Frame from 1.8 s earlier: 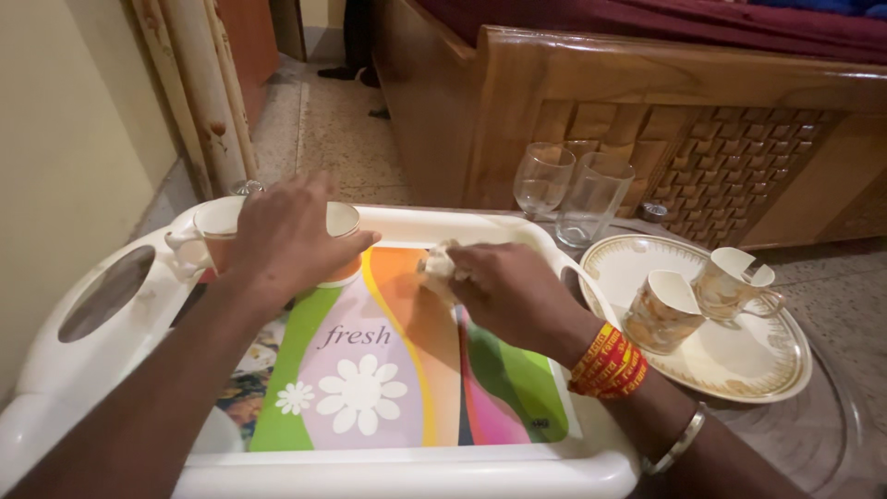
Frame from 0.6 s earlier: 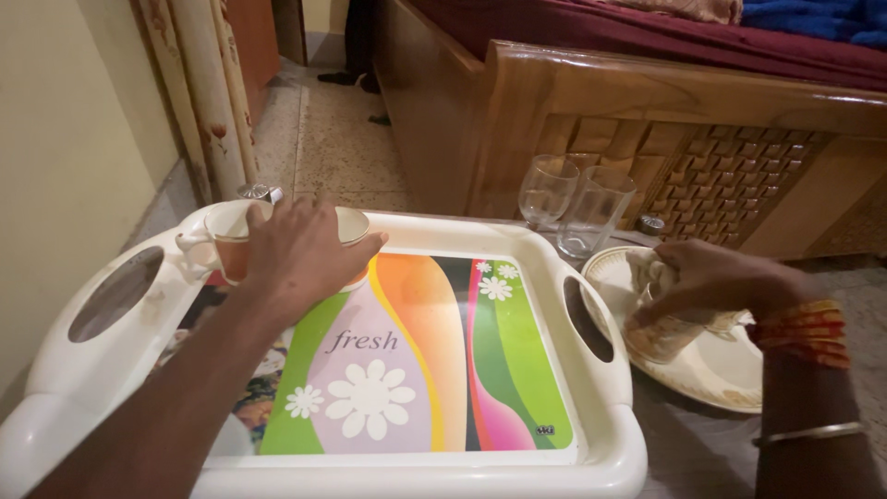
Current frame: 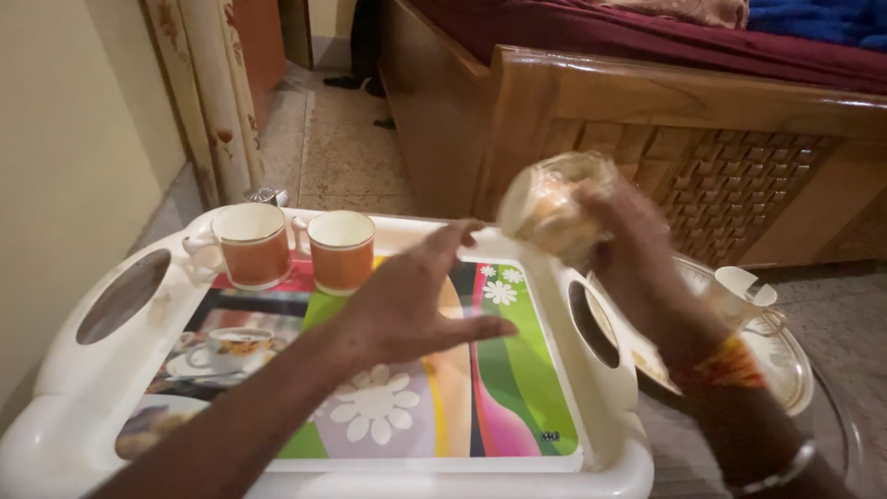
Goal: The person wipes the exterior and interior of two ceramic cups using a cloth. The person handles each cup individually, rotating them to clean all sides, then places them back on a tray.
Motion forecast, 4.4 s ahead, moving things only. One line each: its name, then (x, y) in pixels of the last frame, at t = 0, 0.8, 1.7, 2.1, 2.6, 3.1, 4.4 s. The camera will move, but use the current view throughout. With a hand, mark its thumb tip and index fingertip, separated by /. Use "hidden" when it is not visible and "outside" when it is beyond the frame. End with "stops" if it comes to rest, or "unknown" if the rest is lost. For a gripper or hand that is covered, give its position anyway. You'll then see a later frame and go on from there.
cream cup with orange floral pattern: (552, 208) (431, 290) (431, 288) (432, 287) (428, 289) (434, 294) (443, 300)
crumpled beige cloth: (589, 238) (490, 249) (449, 275) (451, 274) (451, 278) (454, 279) (458, 290)
left hand: (505, 327)/(467, 233) (461, 323)/(437, 258) (459, 329)/(445, 283) (454, 332)/(427, 313) (464, 323)/(447, 303) (461, 343)/(455, 311) (463, 330)/(454, 298)
right hand: (588, 196)/(561, 186) (506, 271)/(495, 241) (440, 306)/(460, 297) (442, 308)/(442, 252) (454, 278)/(444, 255) (483, 292)/(444, 259) (484, 306)/(445, 285)

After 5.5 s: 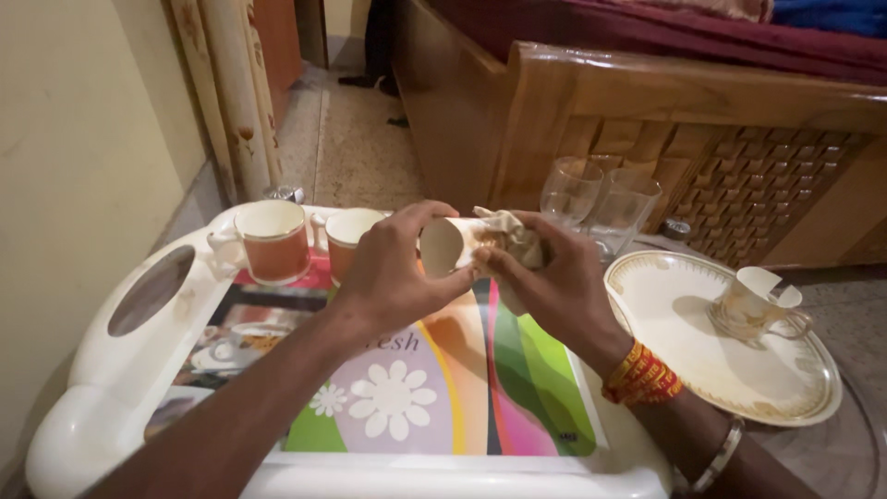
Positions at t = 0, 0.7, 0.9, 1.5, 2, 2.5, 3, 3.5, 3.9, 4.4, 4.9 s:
cream cup with orange floral pattern: (457, 247) (473, 264) (474, 272) (468, 277) (470, 251) (458, 234) (465, 249) (463, 259) (457, 271) (462, 270) (469, 274)
crumpled beige cloth: (511, 237) (512, 256) (513, 261) (506, 325) (514, 282) (497, 302) (520, 259) (501, 241) (485, 250) (498, 262) (498, 266)
left hand: (471, 272)/(453, 221) (477, 300)/(476, 232) (486, 307)/(477, 244) (497, 303)/(470, 244) (493, 284)/(469, 222) (482, 260)/(445, 199) (483, 270)/(446, 218) (480, 295)/(459, 230) (473, 305)/(458, 255) (478, 309)/(460, 254) (485, 311)/(469, 237)
right hand: (487, 255)/(498, 218) (470, 278)/(471, 258) (474, 273)/(497, 278) (496, 253)/(477, 261) (484, 268)/(476, 229) (473, 270)/(465, 281) (505, 270)/(500, 226) (499, 269)/(488, 221) (495, 288)/(466, 232) (472, 292)/(470, 234) (476, 289)/(475, 232)

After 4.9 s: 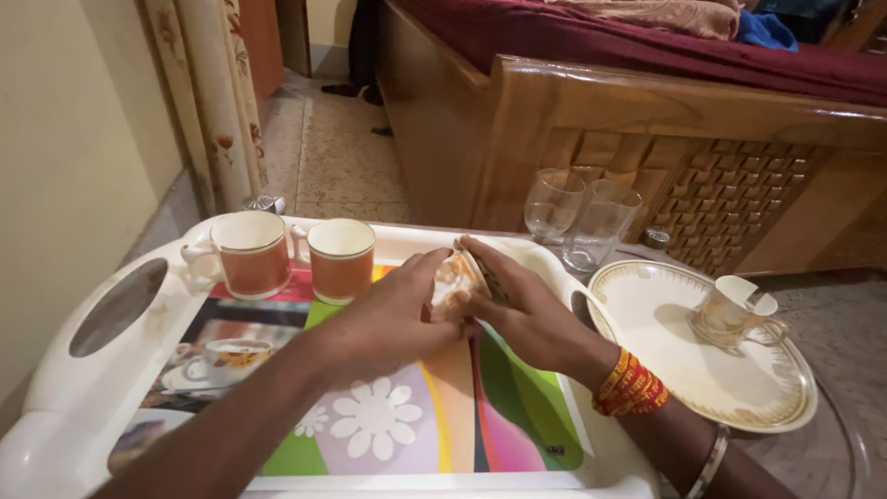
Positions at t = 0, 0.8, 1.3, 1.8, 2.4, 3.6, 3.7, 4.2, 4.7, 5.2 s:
cream cup with orange floral pattern: (455, 286) (444, 296) (449, 298) (454, 307) (447, 300) (457, 293) (457, 293) (453, 292) (459, 299) (453, 295)
crumpled beige cloth: (484, 277) (457, 291) (473, 292) (469, 277) (438, 263) (468, 245) (466, 243) (487, 276) (493, 288) (487, 259)
left hand: (471, 323)/(455, 248) (457, 327)/(440, 302) (448, 298)/(436, 260) (447, 282)/(429, 286) (428, 283)/(412, 285) (474, 287)/(434, 272) (476, 300)/(426, 291) (448, 318)/(433, 248) (461, 343)/(441, 257) (456, 331)/(452, 266)
right hand: (462, 300)/(461, 242) (460, 327)/(442, 248) (500, 315)/(455, 255) (497, 307)/(463, 252) (450, 345)/(449, 245) (489, 295)/(462, 243) (492, 302)/(461, 247) (489, 290)/(473, 252) (499, 292)/(487, 283) (498, 273)/(477, 251)

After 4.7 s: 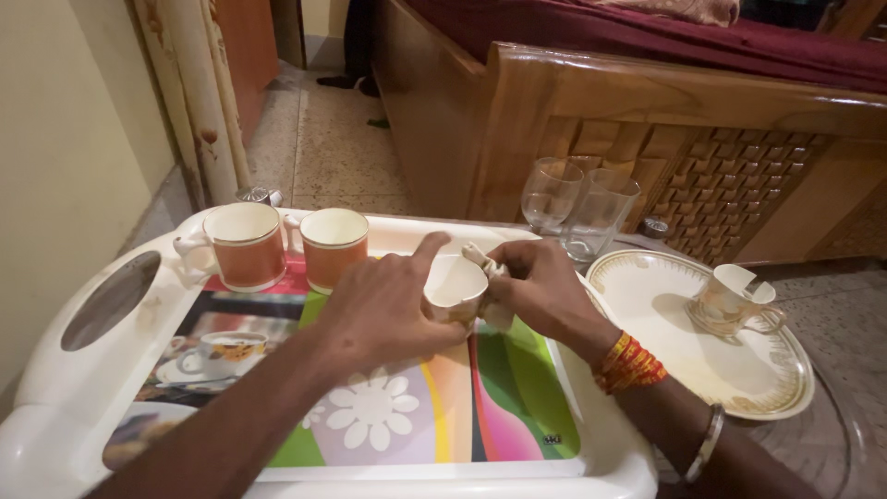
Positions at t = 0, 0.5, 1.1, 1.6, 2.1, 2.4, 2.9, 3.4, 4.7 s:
cream cup with orange floral pattern: (455, 288) (448, 283) (456, 285) (470, 259) (453, 268) (463, 267) (448, 251) (452, 259) (454, 260)
crumpled beige cloth: (489, 277) (483, 248) (479, 248) (481, 225) (475, 209) (472, 218) (483, 213) stops
left hand: (456, 332)/(437, 246) (451, 320)/(447, 254) (468, 317)/(440, 236) (487, 296)/(469, 228) (475, 301)/(447, 249) (483, 304)/(465, 229) (486, 281)/(434, 227) (486, 292)/(438, 234) (486, 278)/(459, 217)
right hand: (495, 281)/(483, 272) (494, 262)/(473, 239) (492, 258)/(487, 247) (489, 255)/(480, 241) (506, 239)/(483, 211) (502, 234)/(468, 219) (503, 241)/(475, 209) (505, 236)/(470, 212) (617, 204)/(730, 161)

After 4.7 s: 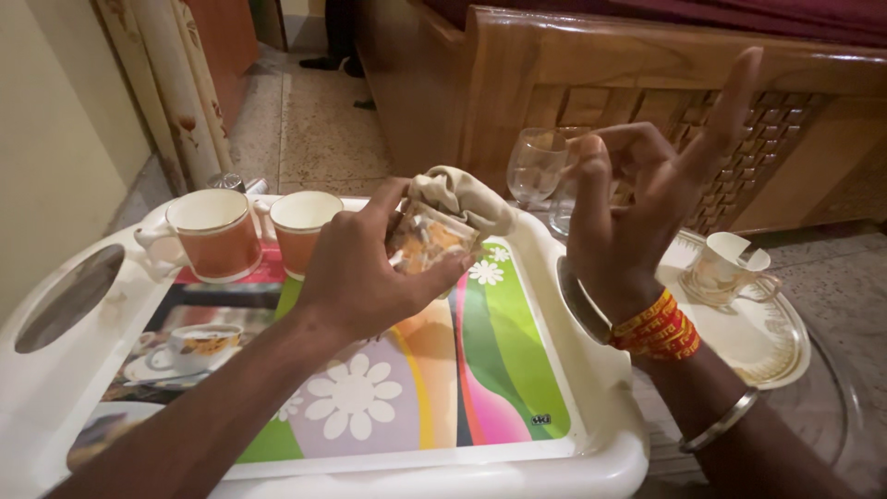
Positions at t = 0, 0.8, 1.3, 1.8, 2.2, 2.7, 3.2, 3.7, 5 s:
cream cup with orange floral pattern: (431, 243) (432, 257) (439, 277) (440, 263) (428, 255) (430, 246) (439, 250) (436, 241) (427, 232)
crumpled beige cloth: (463, 195) (453, 241) (464, 246) (467, 249) (466, 235) (467, 239) (475, 269) (473, 224) (447, 195)
left hand: (465, 260)/(435, 196) (446, 293)/(423, 203) (455, 316)/(425, 245) (430, 321)/(427, 242) (408, 279)/(406, 228) (417, 264)/(411, 210) (425, 268)/(422, 200) (416, 258)/(418, 193) (425, 244)/(409, 187)
right hand: (605, 175)/(727, 119) (417, 282)/(432, 196) (440, 259)/(448, 219) (429, 302)/(445, 220) (416, 289)/(449, 199) (419, 295)/(435, 194) (424, 308)/(416, 212) (436, 282)/(441, 181) (458, 245)/(446, 193)

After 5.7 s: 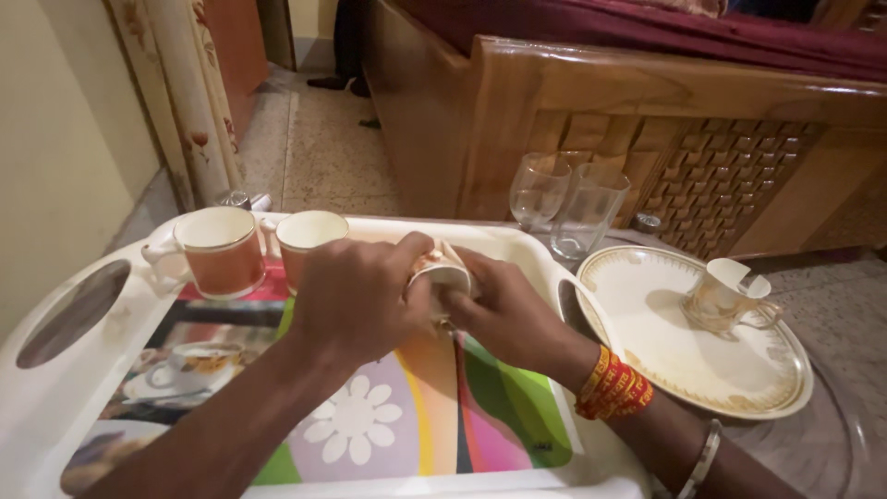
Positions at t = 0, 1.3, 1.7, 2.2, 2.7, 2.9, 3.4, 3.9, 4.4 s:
crumpled beige cloth: (448, 319) (462, 240) (466, 310) (460, 230) (459, 222) (439, 223) (441, 235) (497, 250) (477, 289)
left hand: (419, 273)/(425, 250) (460, 328)/(423, 258) (448, 343)/(418, 288) (464, 306)/(413, 248) (459, 302)/(414, 251) (453, 313)/(411, 256) (462, 329)/(418, 250) (461, 337)/(402, 289) (458, 302)/(424, 228)
right hand: (443, 287)/(421, 267) (460, 283)/(438, 246) (451, 300)/(413, 264) (453, 273)/(438, 221) (460, 264)/(448, 219) (466, 267)/(452, 205) (468, 277)/(444, 241) (461, 241)/(470, 228) (427, 313)/(430, 234)

